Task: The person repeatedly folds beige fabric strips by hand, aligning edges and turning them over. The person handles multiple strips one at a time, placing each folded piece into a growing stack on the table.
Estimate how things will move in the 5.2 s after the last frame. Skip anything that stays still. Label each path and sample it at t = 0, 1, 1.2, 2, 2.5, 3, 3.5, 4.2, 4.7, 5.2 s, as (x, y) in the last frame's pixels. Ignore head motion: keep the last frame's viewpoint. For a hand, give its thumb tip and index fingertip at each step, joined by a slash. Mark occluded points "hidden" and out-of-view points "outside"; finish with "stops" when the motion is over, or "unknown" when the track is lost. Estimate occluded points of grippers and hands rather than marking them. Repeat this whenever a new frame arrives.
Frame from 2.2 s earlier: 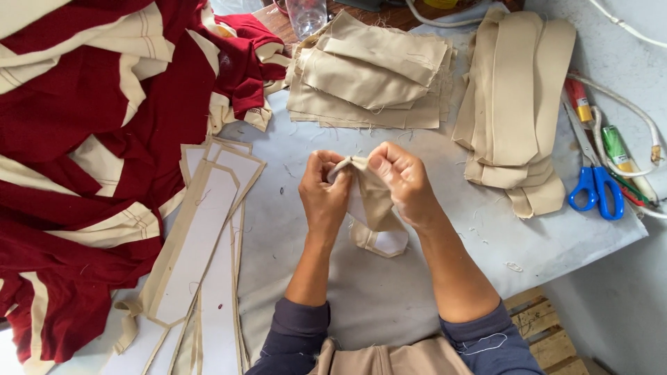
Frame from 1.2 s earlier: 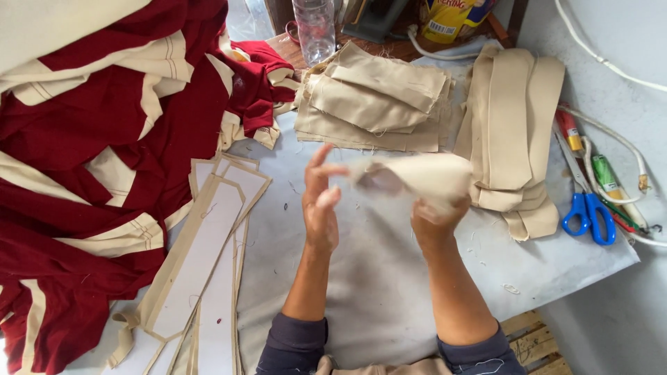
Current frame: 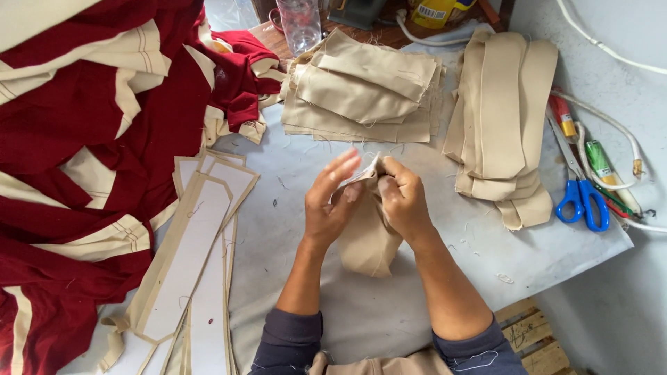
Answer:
beige fabric cuff with white interfacing: (369, 227) (390, 233) (391, 235) (378, 218) (382, 234) (383, 238) (384, 236) (301, 210) (333, 163) (324, 173)
left hand: (362, 183)/(359, 159) (368, 196)/(372, 188) (374, 207)/(376, 192) (353, 172)/(360, 170) (374, 194)/(375, 192) (368, 188)/(369, 188) (361, 181)/(325, 149) (212, 186)/(220, 187) (262, 161)/(262, 159) (261, 167)/(252, 161)
right hand: (382, 181)/(371, 186) (398, 148)/(404, 173) (399, 147)/(405, 173) (370, 171)/(371, 161) (372, 164)/(358, 171) (362, 168)/(368, 181) (369, 178)/(375, 197) (354, 227)/(344, 222) (392, 156)/(390, 152) (399, 156)/(392, 158)

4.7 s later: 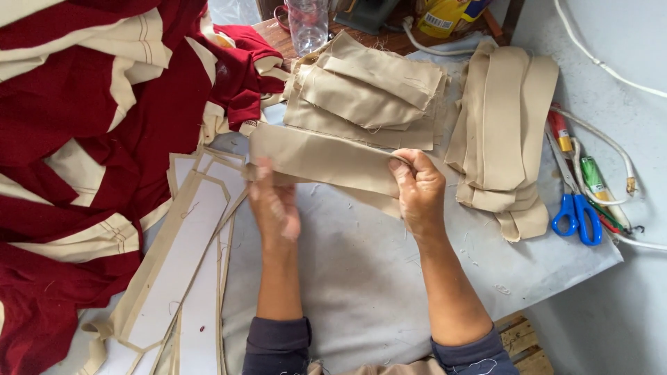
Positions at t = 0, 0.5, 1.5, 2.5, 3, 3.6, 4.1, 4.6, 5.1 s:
beige fabric cuff with white interfacing: (328, 165) (319, 174) (516, 131) stops
beige fabric cuff with white interfacing and angled corners: (173, 259) (173, 259) (173, 259) (173, 259) (182, 278) (302, 175) (372, 210) (362, 223) (381, 146)
left hand: (262, 158)/(260, 156) (259, 165)/(249, 159) (227, 198)/(221, 188) (267, 186)/(274, 169) (276, 185)/(277, 169) (227, 203)/(239, 177) (350, 164)/(328, 138) (379, 200)/(377, 174) (267, 183)/(290, 176)
right hand: (394, 159)/(392, 156) (401, 160)/(394, 162) (526, 164)/(542, 151) (190, 229)/(188, 181) (203, 222)/(198, 184) (352, 189)/(362, 184) (383, 166)/(383, 172) (409, 169)/(408, 127) (411, 183)/(431, 194)

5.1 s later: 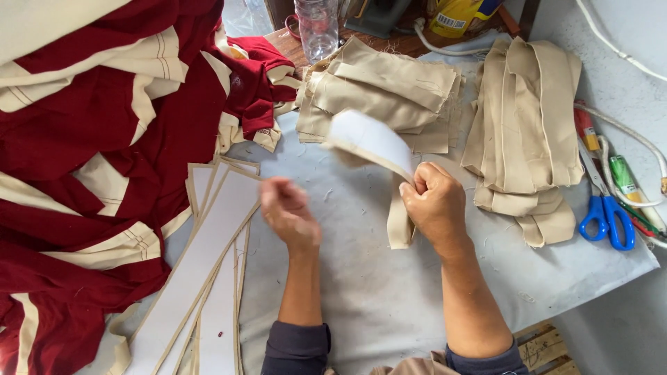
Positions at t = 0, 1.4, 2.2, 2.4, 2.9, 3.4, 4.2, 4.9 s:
beige fabric cuff with white interfacing and angled corners: (377, 151) (366, 252) (383, 250) (382, 248) (380, 255) (370, 245) stops
left hand: (263, 190)/(286, 183) (359, 184)/(355, 183) (361, 202)/(358, 191) (362, 188)/(363, 186) (348, 187)/(344, 178) (347, 191)/(348, 182) (348, 183)/(347, 171) (346, 181)/(344, 170)
right hand: (406, 187)/(426, 198) (365, 185)/(352, 180) (383, 174)/(383, 186) (366, 186)/(374, 186) (366, 201)/(364, 196) (346, 212)/(345, 188) (348, 199)/(350, 185) (348, 201)/(350, 186)

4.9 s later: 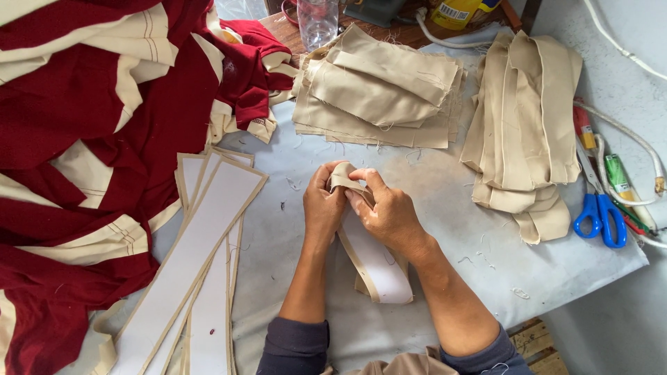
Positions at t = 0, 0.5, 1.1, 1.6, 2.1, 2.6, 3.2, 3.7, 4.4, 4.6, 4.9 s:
beige fabric cuff with white interfacing and angled corners: (370, 242) (370, 241) (368, 224) (398, 177) (394, 130) (341, 112) (381, 192) (368, 226) (366, 238) (361, 237) (400, 241)
left hand: (348, 174)/(347, 164) (346, 175)/(345, 164) (352, 175)/(355, 167) (382, 195)/(381, 196) (397, 221)/(392, 196) (333, 175)/(325, 165) (349, 186)/(350, 174) (320, 174)/(344, 166) (361, 186)/(354, 155) (362, 183)/(363, 171) (387, 197)/(386, 195)
right hand: (351, 195)/(352, 180) (350, 194)/(351, 181) (356, 195)/(361, 169) (412, 162)/(422, 149) (408, 166)/(407, 184) (371, 186)/(384, 184) (394, 172)/(410, 202) (376, 206)/(367, 189) (392, 181)/(392, 182) (382, 187)/(380, 179) (396, 164)/(402, 167)

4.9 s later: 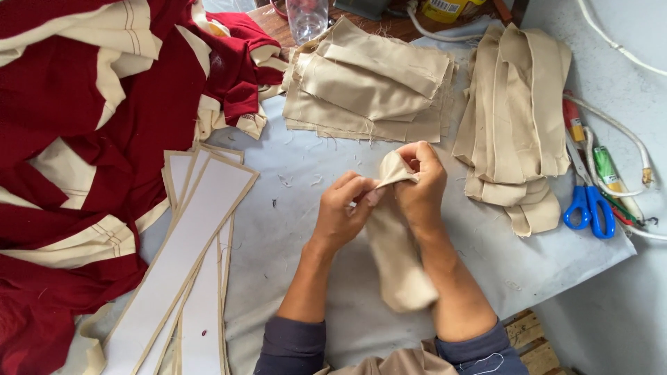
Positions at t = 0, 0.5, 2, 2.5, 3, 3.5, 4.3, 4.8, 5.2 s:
beige fabric cuff with white interfacing and angled corners: (395, 234) (391, 236) (363, 230) (363, 232) (366, 234) (363, 229) (320, 167) (280, 161) (287, 165)
left hand: (381, 190)/(381, 189) (369, 180)/(363, 186) (318, 162)/(331, 181) (335, 167)/(338, 181) (341, 168)/(343, 187) (345, 171)/(343, 170) (333, 161)/(324, 148) (290, 162)/(287, 149) (293, 161)/(289, 149)
right hand: (389, 158)/(396, 160) (369, 175)/(373, 172) (349, 197)/(339, 180) (354, 196)/(348, 189) (357, 193)/(353, 185) (361, 189)/(362, 191) (378, 192)/(375, 193) (356, 189)/(367, 172) (385, 175)/(377, 185)

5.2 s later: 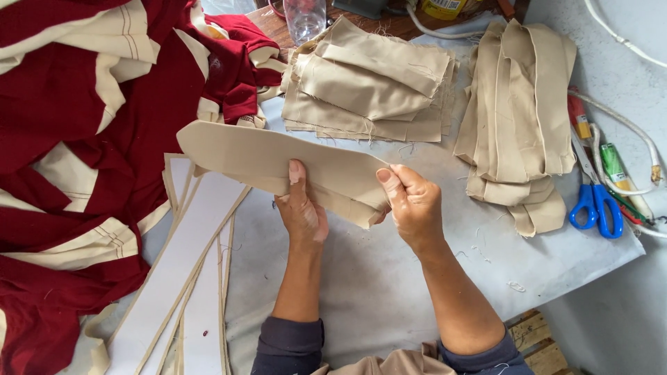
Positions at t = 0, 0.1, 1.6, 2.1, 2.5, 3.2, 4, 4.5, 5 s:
beige fabric cuff with white interfacing and angled corners: (287, 167) (288, 167) (294, 172) (528, 85) (551, 91) stops
long beige collar strip with white interfacing: (179, 267) (179, 267) (179, 267) (179, 267) (179, 267) (179, 267) (334, 200) (383, 223) (393, 221)
left hand: (292, 164)/(289, 151) (295, 160)/(289, 147) (311, 163)/(300, 148) (375, 186)/(378, 176) (366, 188)/(371, 179) (343, 170)/(336, 152) (294, 161)/(311, 161) (370, 165)/(344, 132) (386, 168)/(385, 137)
right hand: (384, 176)/(376, 187) (386, 173)/(376, 178) (371, 181)/(366, 169) (545, 143)/(550, 145) (569, 153)/(601, 148) (256, 178)/(254, 166) (489, 179)/(445, 195) (404, 151)/(398, 128) (405, 139)/(401, 119)

